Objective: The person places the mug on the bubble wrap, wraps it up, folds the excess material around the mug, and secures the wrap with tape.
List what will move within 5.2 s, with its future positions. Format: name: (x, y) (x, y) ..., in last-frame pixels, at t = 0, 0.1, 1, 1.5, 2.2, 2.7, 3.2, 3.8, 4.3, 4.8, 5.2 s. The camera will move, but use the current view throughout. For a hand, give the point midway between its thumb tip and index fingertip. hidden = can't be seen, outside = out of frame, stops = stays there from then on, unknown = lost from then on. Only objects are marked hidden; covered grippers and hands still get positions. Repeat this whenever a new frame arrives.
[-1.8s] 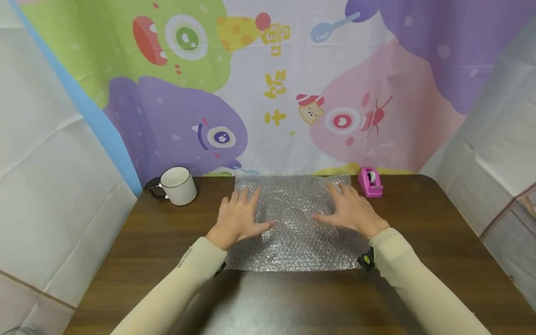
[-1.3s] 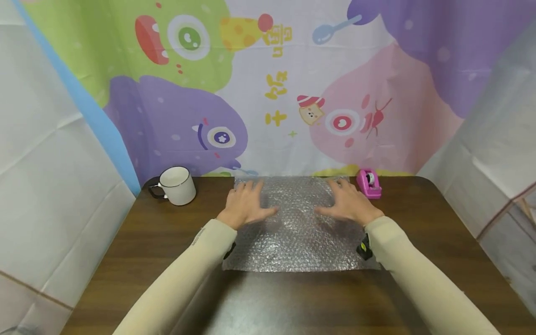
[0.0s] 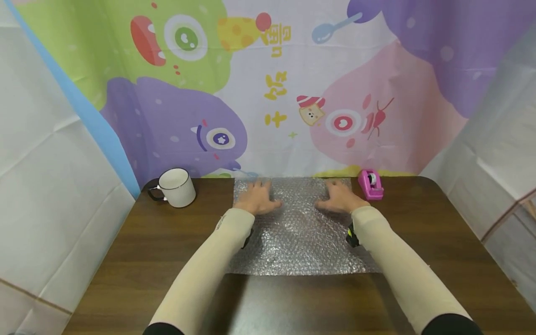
clear bubble wrap sheet: (295, 225) (295, 225) (295, 225) (295, 228) (295, 234) (296, 241) (297, 245) (297, 250) stops
left hand: (273, 190) (272, 193) (270, 199) (269, 202) (269, 205) (269, 212) (269, 215) (269, 221) stops
right hand: (316, 191) (316, 194) (315, 196) (315, 198) (315, 203) (315, 208) (316, 211) (316, 215) (329, 198) (325, 204) (324, 205)

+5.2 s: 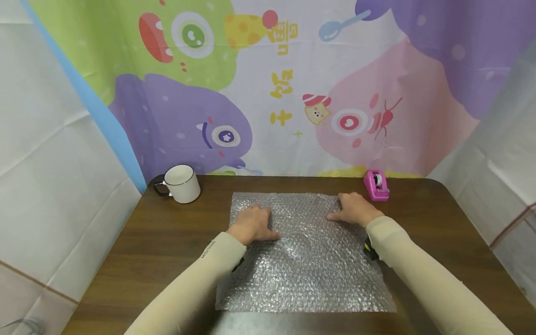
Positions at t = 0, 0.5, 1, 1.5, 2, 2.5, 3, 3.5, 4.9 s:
left hand: (272, 220) (272, 219) (271, 219) (269, 220) (260, 215) (236, 207) (212, 191) (185, 175) (160, 174)

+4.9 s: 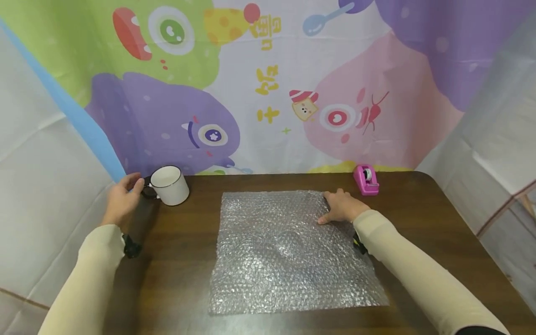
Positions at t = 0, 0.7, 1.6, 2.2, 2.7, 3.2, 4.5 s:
white mug with black handle: (169, 185) (168, 188) (168, 190) (173, 195) (189, 197) (211, 201) (258, 216)
left hand: (146, 176) (153, 188) (155, 196) (160, 195) (172, 202) (193, 204) (234, 215)

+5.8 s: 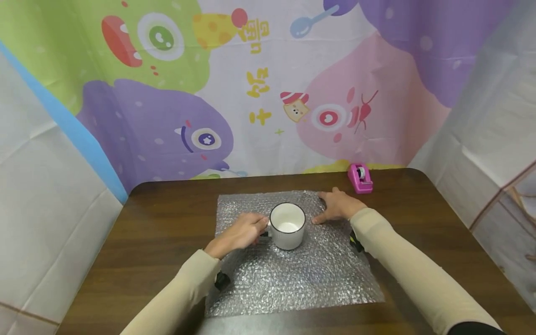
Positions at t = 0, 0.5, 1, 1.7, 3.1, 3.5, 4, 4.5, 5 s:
left hand: (262, 223) (263, 223) (267, 221) (260, 223) (240, 190) (234, 178) (228, 179) (227, 190) (229, 193)

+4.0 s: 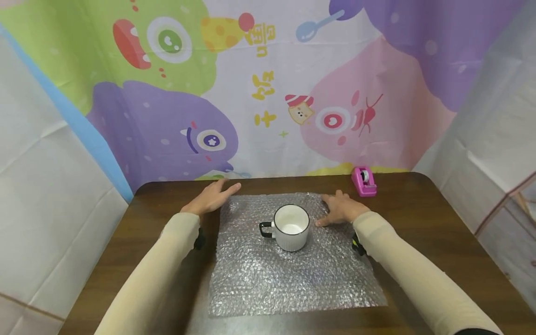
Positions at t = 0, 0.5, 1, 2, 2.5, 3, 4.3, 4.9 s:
left hand: (232, 180) (231, 191) (233, 194) (231, 194) (232, 193) (231, 190) (243, 176) (247, 176)

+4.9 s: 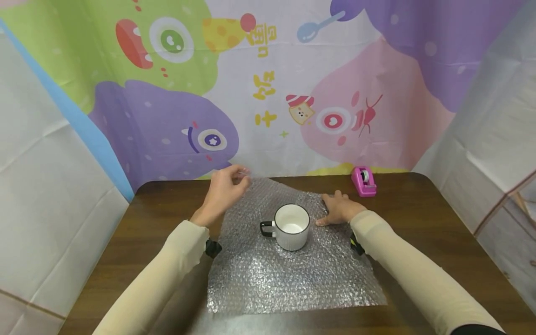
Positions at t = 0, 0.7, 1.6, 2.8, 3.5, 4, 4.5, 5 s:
left hand: (248, 175) (255, 176) (267, 181) (282, 191) (289, 196) (296, 204) (296, 207) (277, 216)

